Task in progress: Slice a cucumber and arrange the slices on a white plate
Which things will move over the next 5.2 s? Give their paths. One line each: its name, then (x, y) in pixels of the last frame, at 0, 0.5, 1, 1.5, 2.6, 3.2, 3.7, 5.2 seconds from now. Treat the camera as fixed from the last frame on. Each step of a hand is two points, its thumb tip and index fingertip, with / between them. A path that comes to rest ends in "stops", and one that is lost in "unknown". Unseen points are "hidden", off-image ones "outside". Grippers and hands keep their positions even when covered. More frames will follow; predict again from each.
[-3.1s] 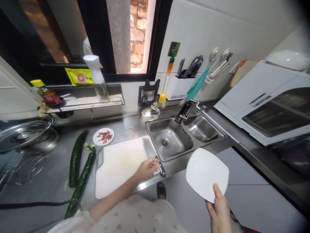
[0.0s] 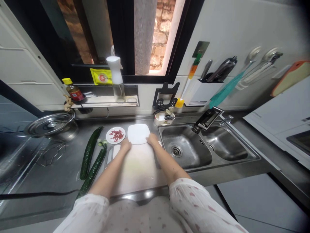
long cucumber with trimmed end: (92, 174) (92, 174) (92, 171) (93, 171) (110, 184) stops
black-handled kitchen knife: (158, 162) (158, 162) (162, 164) (163, 166) (163, 167) (165, 168) (161, 170) (144, 178)
left hand: (129, 141)/(129, 139) (120, 150)/(119, 146) (102, 159)/(99, 152) (102, 161)/(99, 154) (124, 174)/(128, 162) (129, 172)/(130, 164) (132, 169)/(134, 163) (132, 170)/(136, 163)
right hand: (147, 138)/(149, 136) (157, 146)/(158, 144) (162, 164)/(165, 159) (161, 164)/(164, 159) (160, 164)/(164, 159) (160, 163)/(164, 159) (154, 159)/(156, 159) (147, 177)/(146, 176)

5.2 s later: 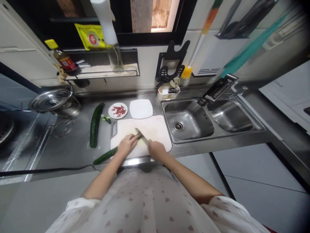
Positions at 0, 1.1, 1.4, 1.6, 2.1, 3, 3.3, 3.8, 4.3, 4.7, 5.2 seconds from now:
black-handled kitchen knife: (146, 141) (145, 139) (142, 136) (143, 138) (144, 139) (145, 141) (144, 139) (142, 137) (144, 141) (142, 137) (141, 136)
right hand: (150, 146)/(149, 145) (149, 143)/(147, 143) (146, 140)/(144, 139) (148, 142)/(146, 141) (148, 143)/(146, 142) (148, 144)/(147, 144) (147, 143)/(145, 142) (145, 141)/(143, 140) (148, 144)/(146, 144) (144, 140)/(143, 140) (143, 140)/(142, 139)

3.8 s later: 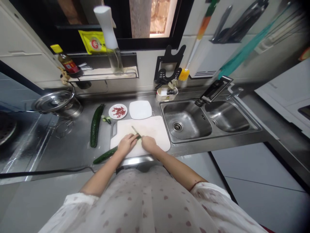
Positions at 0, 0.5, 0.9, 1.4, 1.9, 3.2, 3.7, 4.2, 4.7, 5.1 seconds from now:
black-handled kitchen knife: (141, 137) (144, 140) (141, 137) (141, 136) (145, 142) (142, 138) (142, 137) (147, 143) (153, 138) (151, 137)
left hand: (136, 140)/(139, 135) (136, 140)/(139, 135) (136, 139)/(139, 135) (136, 140)/(139, 135) (136, 140)/(139, 135) (136, 140)/(139, 135) (136, 140)/(139, 135) (136, 140)/(137, 133) (130, 132)/(130, 128) (134, 130)/(134, 127)
right hand: (144, 140)/(142, 140) (147, 144)/(146, 144) (144, 140)/(143, 139) (143, 139)/(142, 138) (148, 147)/(148, 146) (145, 142)/(143, 141) (145, 141)/(143, 140) (151, 148)/(149, 147) (157, 140)/(156, 139) (155, 138)/(153, 135)

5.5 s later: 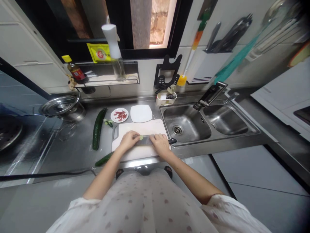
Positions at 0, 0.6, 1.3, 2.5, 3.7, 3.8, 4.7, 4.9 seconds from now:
black-handled kitchen knife: (151, 140) (153, 140) (156, 140) (147, 136) (143, 138) (143, 138) (146, 143) (145, 142)
round cucumber slice: (141, 137) (125, 129) (122, 126) stops
left hand: (139, 136)/(140, 136) (124, 128)/(123, 128) (119, 126)/(120, 125) (137, 140)/(138, 139) stops
right hand: (152, 141)/(150, 137) (158, 142)/(157, 137) (161, 143)/(159, 137) (148, 139)/(149, 141) (145, 141)/(145, 142) (145, 141)/(145, 141) (149, 147)/(149, 147) (148, 145)/(147, 145)

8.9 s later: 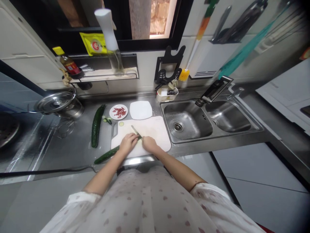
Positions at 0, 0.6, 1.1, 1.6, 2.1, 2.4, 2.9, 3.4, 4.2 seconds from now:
right hand: (144, 141)/(143, 141) (144, 141)/(143, 141) (148, 144)/(146, 144) (143, 138)/(141, 138) (144, 139)/(143, 139) (146, 141)/(144, 141) (147, 142)/(146, 142) (147, 141)/(146, 142) (149, 137)/(149, 137)

